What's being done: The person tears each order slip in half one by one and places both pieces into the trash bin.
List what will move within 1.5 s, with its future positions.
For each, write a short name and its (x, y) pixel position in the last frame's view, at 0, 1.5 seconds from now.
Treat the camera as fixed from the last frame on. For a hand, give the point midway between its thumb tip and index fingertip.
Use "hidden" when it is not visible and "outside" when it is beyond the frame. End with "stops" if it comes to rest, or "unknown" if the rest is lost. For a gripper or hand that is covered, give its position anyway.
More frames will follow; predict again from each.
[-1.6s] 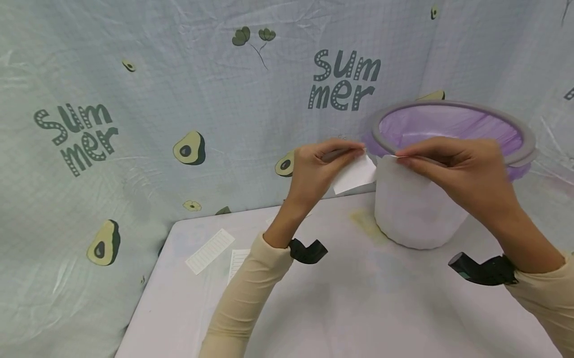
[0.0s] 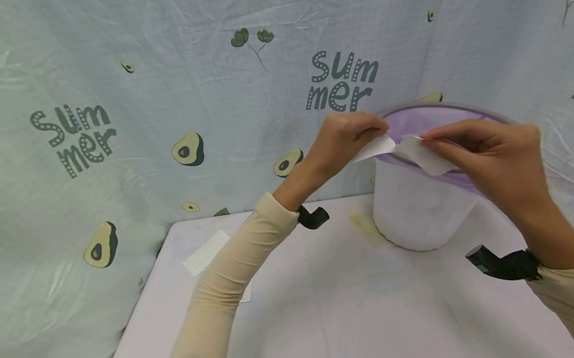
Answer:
white paper order slip: (396, 152) (414, 101)
left hand: (381, 132) (395, 90)
right hand: (426, 144) (437, 78)

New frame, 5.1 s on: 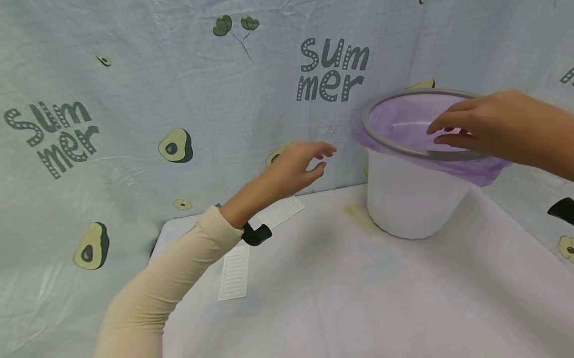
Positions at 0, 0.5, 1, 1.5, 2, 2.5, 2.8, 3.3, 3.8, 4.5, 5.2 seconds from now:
left hand: (325, 157) (279, 198) (264, 233) (251, 247) (244, 256) (236, 263) (232, 273) (235, 276) stops
right hand: (424, 142) (415, 195) (384, 229) (353, 250) (315, 264) (277, 270) (255, 268) (240, 270) (241, 269) (243, 268) (254, 272)

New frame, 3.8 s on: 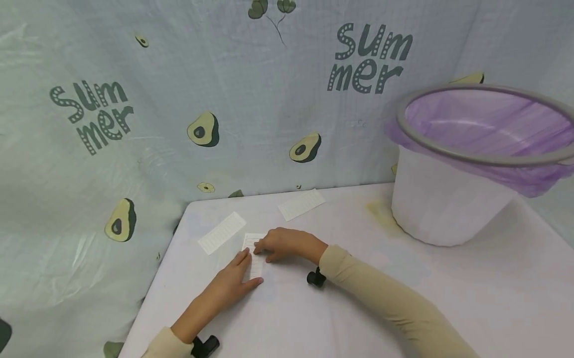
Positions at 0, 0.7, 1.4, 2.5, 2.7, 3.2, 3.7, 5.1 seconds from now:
white paper order slip: (254, 257) (255, 259) (260, 256) (255, 256) (255, 255) (263, 251) (264, 251) (274, 253)
left hand: (253, 266) (253, 267) (250, 267) (251, 258) (251, 256) (259, 244) (263, 240) (280, 231)
right hand: (259, 259) (261, 257) (271, 263) (265, 255) (264, 255) (268, 246) (272, 241) (285, 231)

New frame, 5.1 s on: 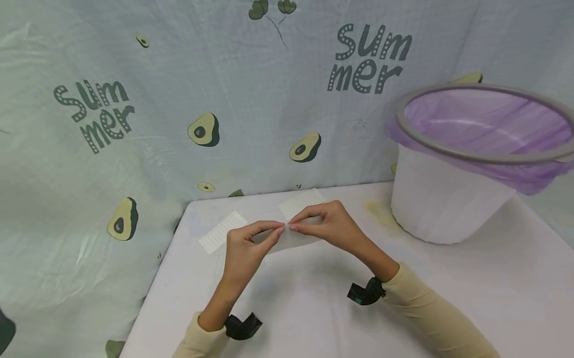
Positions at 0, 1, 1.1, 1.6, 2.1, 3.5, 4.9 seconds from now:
white paper order slip: (290, 239) (311, 235) (312, 236) (323, 235) (330, 230) (359, 230) (409, 215)
left hand: (281, 229) (304, 220) (305, 220) (313, 222) (323, 213) (351, 215) (401, 196)
right hand: (287, 229) (309, 219) (310, 218) (319, 216) (328, 212) (357, 213) (411, 196)

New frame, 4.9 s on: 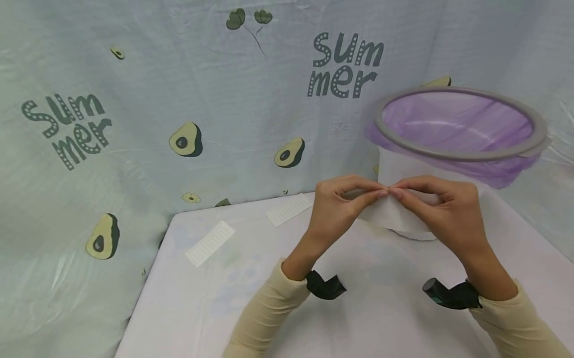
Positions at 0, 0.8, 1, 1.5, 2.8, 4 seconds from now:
white paper order slip: (390, 212) (398, 203) (401, 201) (403, 196) (412, 174) (411, 145)
left hand: (381, 194) (387, 181) (390, 180) (394, 179) (404, 145) (410, 115)
right hand: (391, 194) (400, 184) (402, 186) (409, 189) (427, 162) (427, 140)

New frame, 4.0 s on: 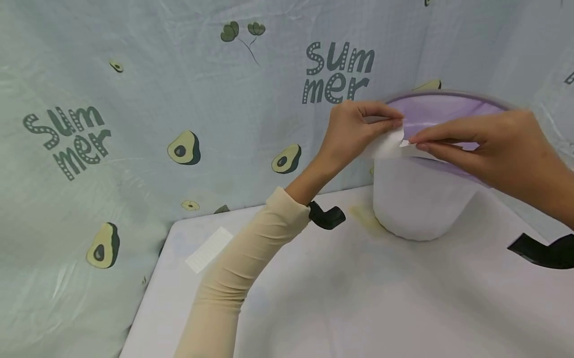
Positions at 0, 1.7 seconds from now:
white paper order slip: (401, 149) (416, 100)
left hand: (400, 120) (415, 79)
right hand: (415, 145) (430, 98)

